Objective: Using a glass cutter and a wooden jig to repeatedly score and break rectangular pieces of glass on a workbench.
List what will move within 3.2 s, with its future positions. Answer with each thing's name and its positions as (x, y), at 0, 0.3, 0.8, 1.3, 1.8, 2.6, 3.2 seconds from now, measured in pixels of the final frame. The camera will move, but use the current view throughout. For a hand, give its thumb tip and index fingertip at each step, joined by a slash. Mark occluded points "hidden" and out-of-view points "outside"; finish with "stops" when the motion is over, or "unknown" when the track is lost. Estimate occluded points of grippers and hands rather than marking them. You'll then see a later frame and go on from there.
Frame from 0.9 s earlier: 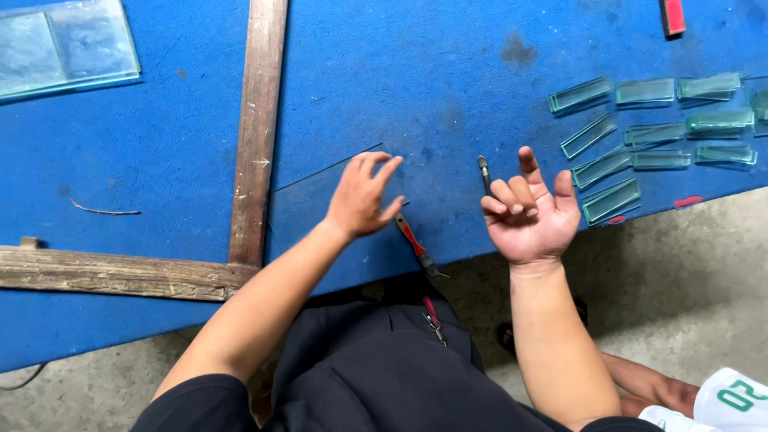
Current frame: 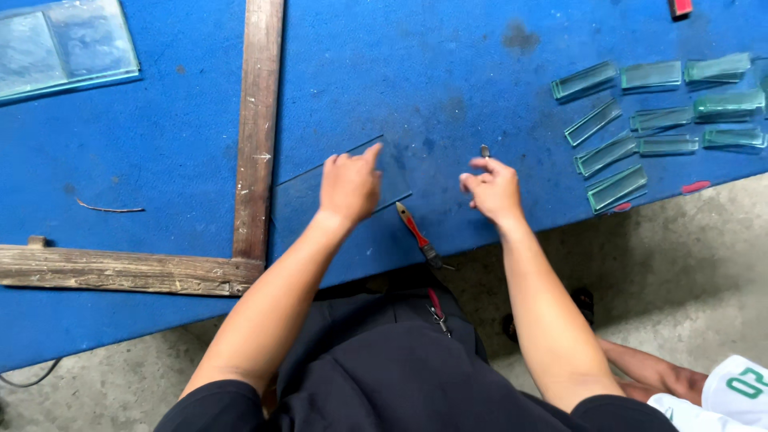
clear rectangular glass pane: (338, 192) (338, 192) (338, 192) (338, 192) (333, 203) (334, 202) (313, 212)
left hand: (378, 176)/(379, 148) (375, 217)/(356, 154) (372, 226)/(357, 156) (374, 229)/(355, 167) (369, 230)/(353, 169) (366, 236)/(331, 166) (314, 219)/(260, 162)
right hand: (463, 178)/(470, 163) (442, 196)/(444, 181) (411, 238)/(410, 221) (409, 237)/(408, 221) (406, 136)/(406, 118) (405, 209)/(360, 158) (567, 195)/(622, 133)

